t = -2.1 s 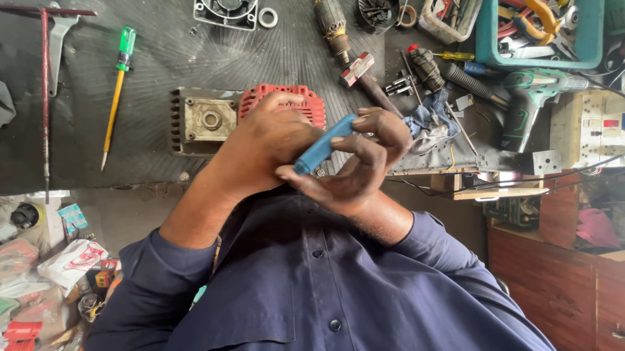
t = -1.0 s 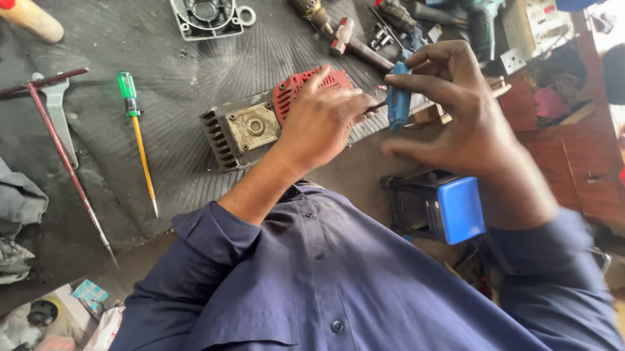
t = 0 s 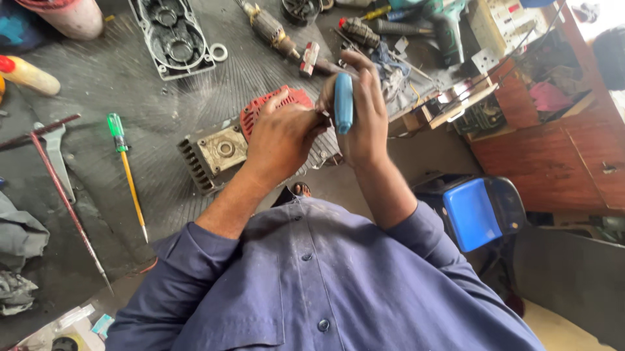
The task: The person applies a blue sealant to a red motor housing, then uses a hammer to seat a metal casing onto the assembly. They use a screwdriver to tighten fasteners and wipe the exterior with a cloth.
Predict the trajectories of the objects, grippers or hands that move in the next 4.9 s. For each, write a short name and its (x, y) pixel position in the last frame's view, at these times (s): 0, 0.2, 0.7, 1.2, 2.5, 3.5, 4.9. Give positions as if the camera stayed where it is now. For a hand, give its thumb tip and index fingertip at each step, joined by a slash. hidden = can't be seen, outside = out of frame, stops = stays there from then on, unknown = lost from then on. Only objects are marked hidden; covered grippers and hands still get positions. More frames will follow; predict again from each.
blue T-handle hex key: (343, 103) (343, 102) (337, 97) (338, 101) (329, 108) (335, 115) (316, 127)
left hand: (324, 127)/(321, 121) (322, 127)/(319, 121) (325, 124)/(320, 117) (322, 131)/(320, 119) (316, 134)/(315, 125) (312, 136)/(310, 107) (325, 126)/(323, 123)
right hand: (369, 73)/(343, 55) (340, 128)/(375, 74) (366, 99)/(361, 61) (352, 104)/(360, 59) (359, 81)/(340, 58) (353, 103)/(346, 80) (305, 137)/(316, 128)

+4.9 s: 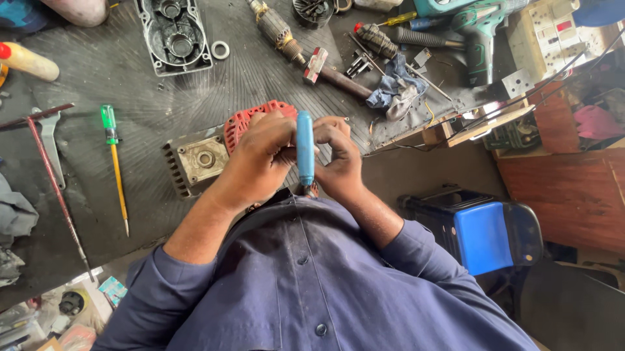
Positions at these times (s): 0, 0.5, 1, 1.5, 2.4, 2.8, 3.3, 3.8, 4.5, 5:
blue T-handle hex key: (305, 148) (310, 144) (315, 130) (317, 142) (304, 133) (320, 143) (106, 72) (167, 91) (194, 85) (191, 85)
small dark screw: hidden hidden hidden hidden hidden hidden (291, 152) (335, 5) hidden hidden
left hand: (310, 152)/(307, 150) (321, 153)/(324, 132) (339, 150)/(312, 119) (344, 158)/(324, 144) (318, 153)/(294, 134) (307, 154)/(308, 141) (162, 91)/(153, 77) (203, 101)/(194, 90) (213, 98)/(210, 89) (197, 117)/(197, 103)
right hand: (296, 154)/(307, 147) (302, 153)/(303, 144) (309, 152)/(314, 139) (309, 156)/(314, 141) (306, 159)/(317, 137) (302, 162)/(309, 150) (294, 160)/(293, 148) (339, 15)/outside (312, 19)/(310, 1) (176, 86)/(170, 60)

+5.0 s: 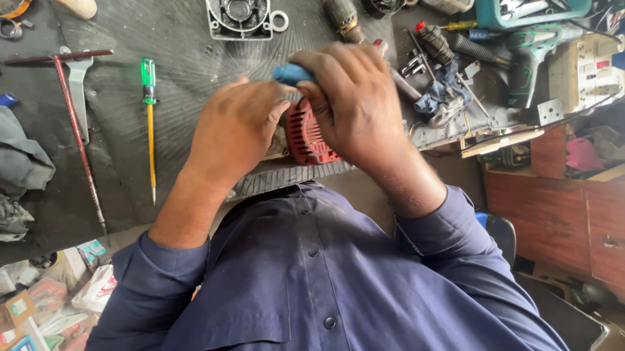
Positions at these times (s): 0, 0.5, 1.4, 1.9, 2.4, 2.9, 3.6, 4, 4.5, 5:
blue T-handle hex key: (296, 75) (303, 80) (333, 90) (309, 90) (326, 82) (322, 76) (311, 80) (339, 78) (315, 101) (325, 89)
left hand: (283, 106)/(285, 92) (274, 136)/(263, 116) (273, 138)/(264, 119) (273, 139)/(264, 120) (278, 132)/(270, 106) (299, 106)/(307, 95) (288, 98)/(308, 37) (346, 96)/(352, 55) (305, 116)/(307, 63) (295, 114)/(305, 93)
right hand: (296, 78)/(296, 49) (283, 69)/(306, 69) (310, 81)/(312, 36) (312, 100)/(291, 95) (300, 93)/(312, 81) (307, 94)/(310, 70) (303, 99)/(315, 88) (316, 117)/(318, 92) (316, 111)/(312, 96) (317, 104)/(309, 98)

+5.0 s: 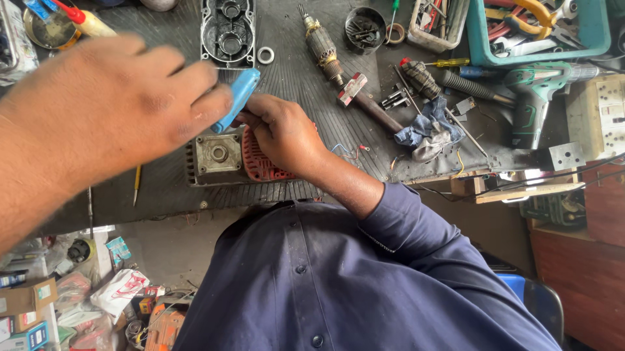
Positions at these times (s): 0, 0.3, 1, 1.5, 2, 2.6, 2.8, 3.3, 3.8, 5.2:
blue T-handle hex key: (236, 99) (248, 108) (233, 99) (241, 103) (234, 110) (238, 107) (243, 104) (232, 103) (238, 103) (247, 99)
left hand: (180, 114)/(191, 96) (232, 128)/(199, 87) (248, 97)/(203, 90) (235, 116)/(191, 79) (205, 90)/(246, 131) (239, 122)/(217, 94) (216, 118)/(218, 83) (221, 130)/(217, 49) (218, 123)/(208, 109) (200, 115)/(194, 58)
right hand: (246, 117)/(237, 111) (248, 121)/(244, 108) (241, 122)/(237, 107) (245, 122)/(242, 110) (257, 141)/(250, 82) (258, 97)/(249, 87) (259, 117)/(260, 91) (237, 154)/(229, 70) (253, 101)/(258, 71) (255, 92)/(268, 57)

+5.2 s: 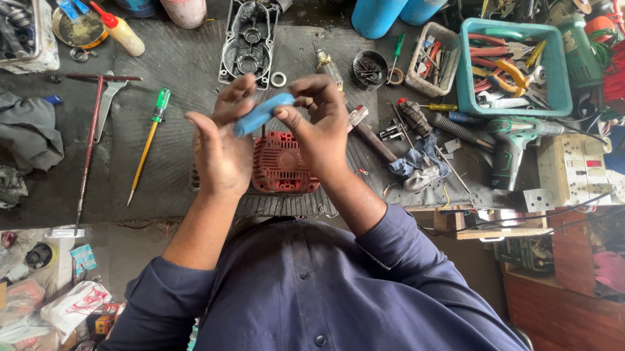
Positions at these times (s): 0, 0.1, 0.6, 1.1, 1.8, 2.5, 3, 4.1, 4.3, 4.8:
blue T-handle hex key: (264, 114) (261, 112) (268, 115) (258, 112) (253, 111) (257, 119) (264, 110) (230, 101) (240, 110) (245, 103)
left hand: (222, 122)/(220, 73) (224, 126)/(224, 73) (241, 134)/(248, 104) (209, 108)/(222, 97) (248, 131)/(244, 85) (195, 117)/(232, 115) (232, 122)/(243, 93) (215, 118)/(227, 71) (184, 89)/(220, 100) (219, 111)/(252, 68)
right hand: (273, 109)/(286, 81) (271, 101)/(285, 75) (280, 98)/(290, 89) (275, 98)/(285, 85) (262, 141)/(265, 100) (267, 113)/(284, 86) (270, 106)/(289, 85) (233, 135)/(245, 97) (255, 100)/(276, 88) (229, 139)/(253, 116)

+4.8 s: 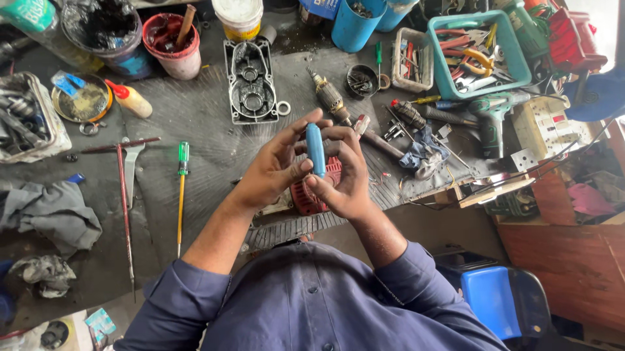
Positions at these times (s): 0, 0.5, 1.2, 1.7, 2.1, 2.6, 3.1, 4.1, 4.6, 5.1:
blue T-handle hex key: (315, 150) (309, 161) (304, 146) (317, 152) (321, 154) (300, 157) (306, 150) (322, 151) stops
left hand: (306, 164)/(314, 120) (305, 178)/(302, 129) (294, 163)/(297, 133) (299, 169)/(306, 142) (300, 169)/(306, 147) (305, 169)/(293, 157) (299, 166)/(301, 154) (309, 166)/(301, 151) (303, 169)/(308, 153) (310, 167)/(299, 158)
right hand: (308, 182)/(317, 157) (303, 194)/(309, 147) (318, 145)/(333, 120) (321, 143)/(318, 136) (316, 157)/(317, 147) (300, 168)/(308, 160) (300, 164)/(312, 153) (306, 159)/(314, 149) (315, 162)/(306, 150) (304, 161)/(312, 154)

